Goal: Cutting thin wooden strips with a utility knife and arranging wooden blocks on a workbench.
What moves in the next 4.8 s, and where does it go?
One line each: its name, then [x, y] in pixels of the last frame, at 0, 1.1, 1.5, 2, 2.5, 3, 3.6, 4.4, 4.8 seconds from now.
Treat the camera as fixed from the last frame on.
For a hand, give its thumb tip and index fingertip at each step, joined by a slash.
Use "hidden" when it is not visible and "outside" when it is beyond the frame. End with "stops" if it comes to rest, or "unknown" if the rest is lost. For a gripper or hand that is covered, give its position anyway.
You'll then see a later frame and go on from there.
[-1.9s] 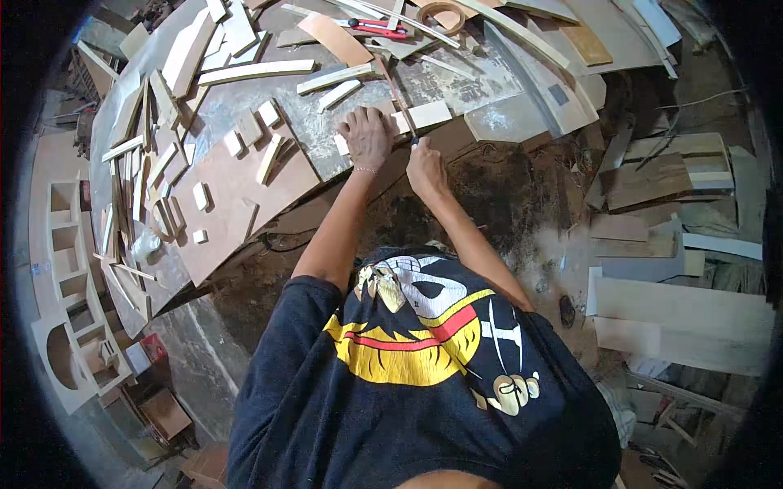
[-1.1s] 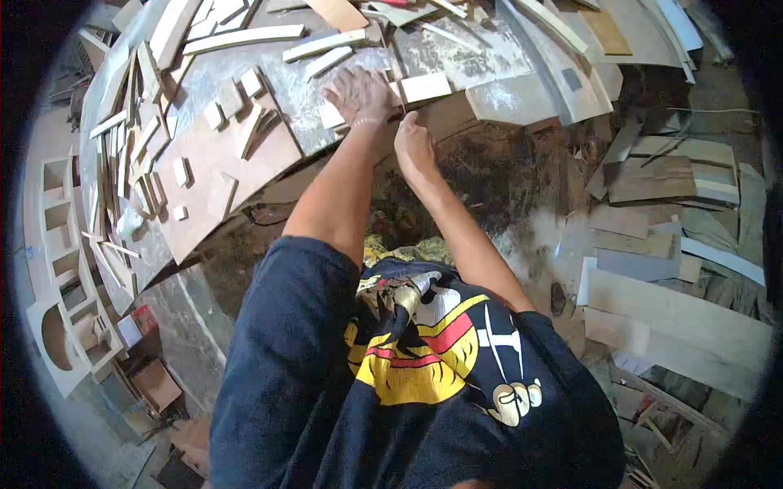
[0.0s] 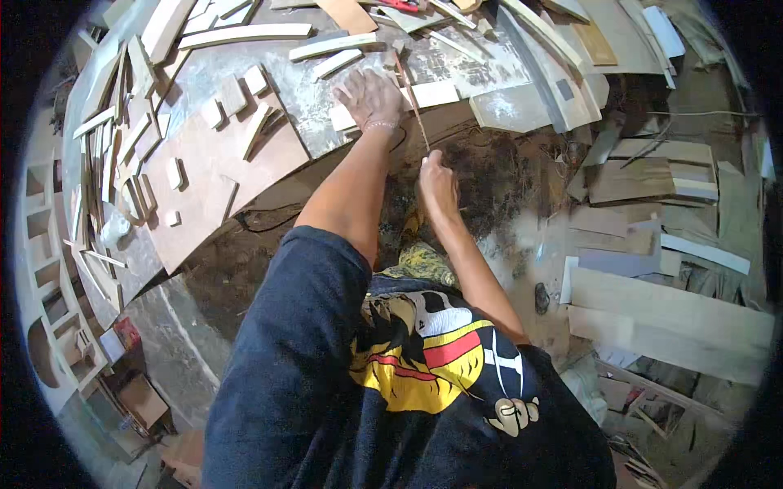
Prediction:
pale flat wooden strip: [396, 103] [394, 101] [394, 100] [503, 103] [560, 104] [552, 106] [558, 108] [551, 107] [551, 106]
thin hand saw with orange blade: [414, 105] [420, 99] [423, 103] [526, 105] [577, 110] stops
left hand: [383, 78]/[366, 74] [391, 111]/[389, 86] [397, 99]/[383, 88] [506, 94]/[493, 93] [559, 101]/[553, 98] [551, 100]/[542, 97] [560, 103]/[546, 100] [549, 94]/[540, 101] [549, 96]/[543, 101]
right hand: [424, 157]/[433, 161] [429, 152]/[435, 157] [432, 153]/[437, 157] [523, 159]/[527, 154] [578, 151]/[576, 151] [580, 147]/[577, 149] [584, 149]/[582, 152] stops

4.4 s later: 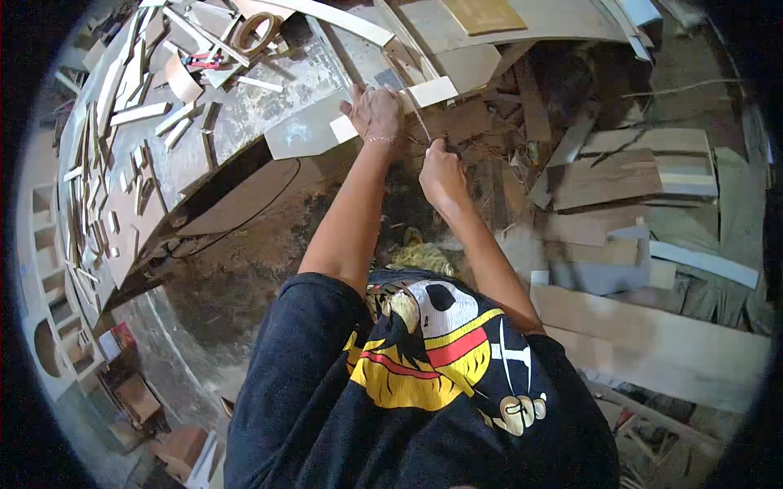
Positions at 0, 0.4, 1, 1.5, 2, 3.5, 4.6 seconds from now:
thin hand saw with orange blade: [416, 109] [413, 104] [413, 106] [416, 108] [405, 88] [399, 85] [402, 78]
right hand: [430, 151]/[436, 155] [429, 149]/[437, 154] [430, 145]/[435, 147] [437, 147]/[443, 150] [426, 131]/[429, 131] [421, 124]/[424, 120] [423, 120]/[426, 122]

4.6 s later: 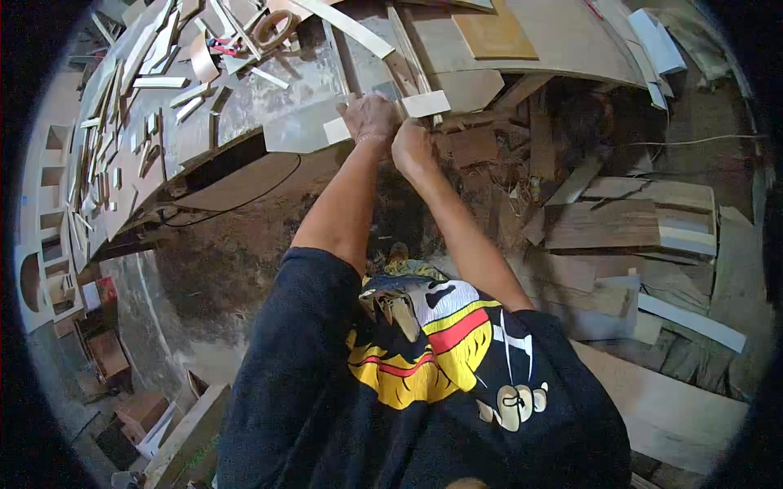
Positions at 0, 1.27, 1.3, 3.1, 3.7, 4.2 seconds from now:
thin hand saw with orange blade: [396, 92] [397, 94] [401, 104] [406, 117] [395, 92] [399, 94]
right hand: [410, 135]/[414, 138] [413, 143]/[415, 141] [415, 147]/[417, 147] [414, 152]/[422, 145] [411, 130]/[415, 125] [412, 137]/[417, 133]

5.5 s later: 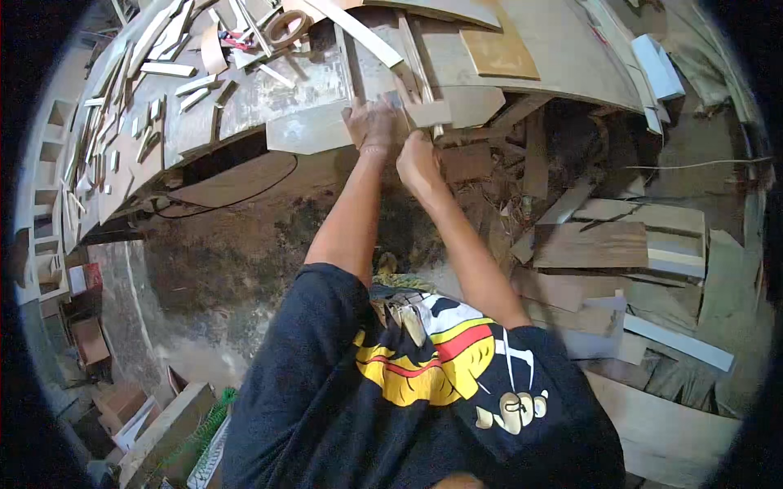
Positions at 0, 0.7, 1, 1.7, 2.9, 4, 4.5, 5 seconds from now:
pale flat wooden strip: [399, 119] [398, 117] [396, 115] [396, 113] [395, 114] [383, 115] stops
thin hand saw with orange blade: [404, 106] [400, 97] [406, 121] [403, 107] [401, 102] [406, 134] stops
left hand: [382, 99]/[377, 114] [384, 104]/[376, 112] [379, 100]/[372, 113] [376, 101]/[374, 113] [383, 103]/[373, 109] [376, 118]/[374, 111] [385, 120]/[384, 114] [389, 123]/[389, 110]
right hand: [407, 147]/[415, 147] [408, 147]/[413, 148] [412, 159]/[417, 156] [407, 148]/[411, 143] [409, 143]/[414, 138] [404, 165]/[417, 157] [408, 165]/[416, 155] [409, 161]/[416, 155]

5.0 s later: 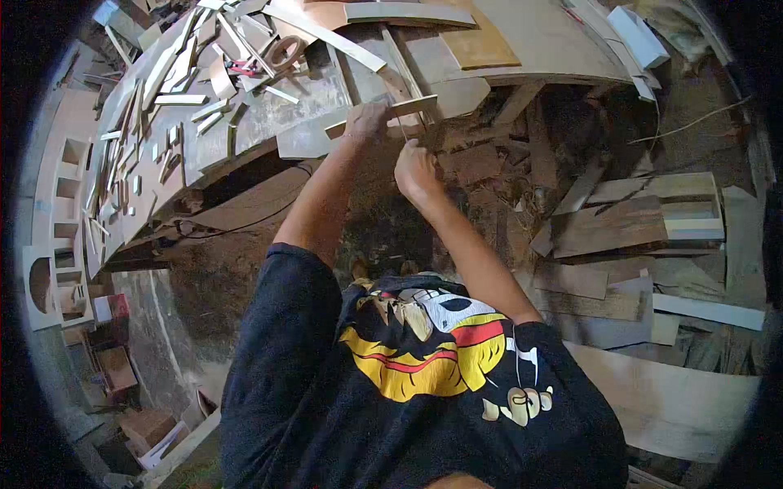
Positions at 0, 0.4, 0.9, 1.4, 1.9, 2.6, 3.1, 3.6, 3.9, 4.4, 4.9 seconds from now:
thin hand saw with orange blade: [400, 123] [402, 125] [401, 123] [401, 122] [401, 121] [396, 116] [399, 122] [390, 107] [401, 122] [401, 121] [398, 116]
right hand: [407, 152]/[413, 147] [411, 156]/[416, 150] [413, 156]/[420, 152] [406, 145]/[411, 142] [405, 141]/[410, 140] [405, 139]/[411, 132] [401, 142]/[407, 139] [400, 130]/[405, 130] [406, 143]/[412, 142] [411, 145]/[418, 135] [408, 137]/[414, 127]

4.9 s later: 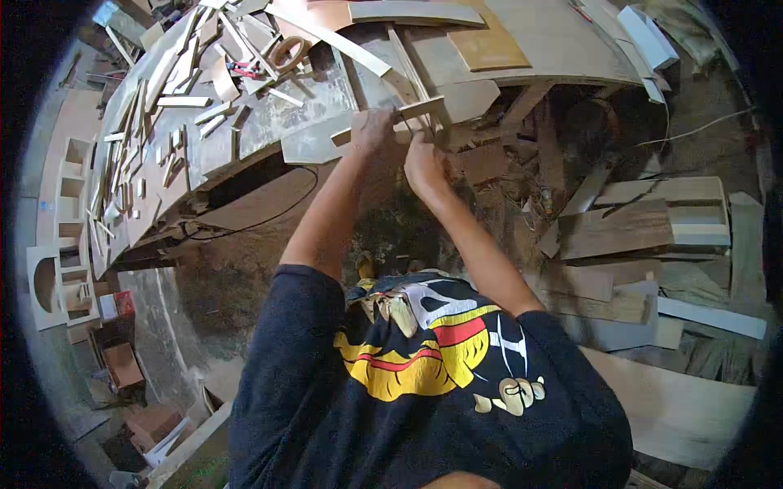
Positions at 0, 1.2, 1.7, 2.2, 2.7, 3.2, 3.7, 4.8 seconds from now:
left hand: [391, 124]/[391, 110] [382, 121]/[384, 109] [386, 119]/[389, 109] [392, 122]/[395, 103] [387, 129]/[390, 111] [378, 119]/[377, 117] [379, 125]/[380, 119] [382, 119]/[386, 111]
right hand: [415, 143]/[421, 132] [416, 145]/[423, 138] [416, 150]/[421, 149] [412, 136]/[415, 134] [412, 142]/[418, 132] [408, 140]/[408, 142] [407, 135]/[411, 132] [405, 139]/[411, 134]

